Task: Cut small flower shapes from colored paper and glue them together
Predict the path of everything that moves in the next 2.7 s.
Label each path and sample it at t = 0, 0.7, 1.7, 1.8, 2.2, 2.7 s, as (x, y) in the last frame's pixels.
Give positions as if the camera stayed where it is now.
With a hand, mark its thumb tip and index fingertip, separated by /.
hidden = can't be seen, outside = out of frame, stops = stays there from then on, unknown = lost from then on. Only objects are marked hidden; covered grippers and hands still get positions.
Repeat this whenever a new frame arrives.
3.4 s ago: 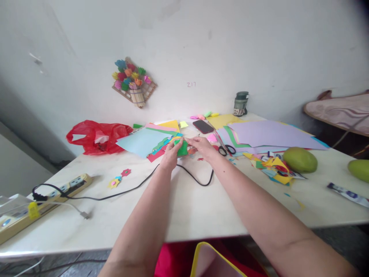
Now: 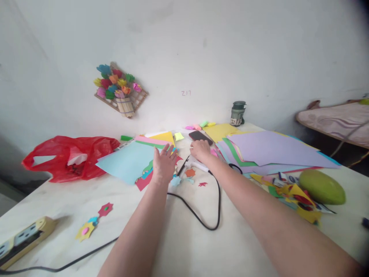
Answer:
small pale yellow folded paper: (179, 136) (177, 136) (173, 141) (176, 145) (188, 164) (189, 170)
left hand: (156, 147)/(169, 144) (153, 141)/(162, 137) (168, 136)/(172, 139) (171, 140)/(174, 143) (180, 156)/(184, 158) (181, 158)/(181, 164)
right hand: (192, 148)/(192, 148) (183, 142)/(179, 138) (170, 139)/(174, 140) (172, 142)/(176, 145) (193, 150)/(195, 161) (198, 155)/(199, 164)

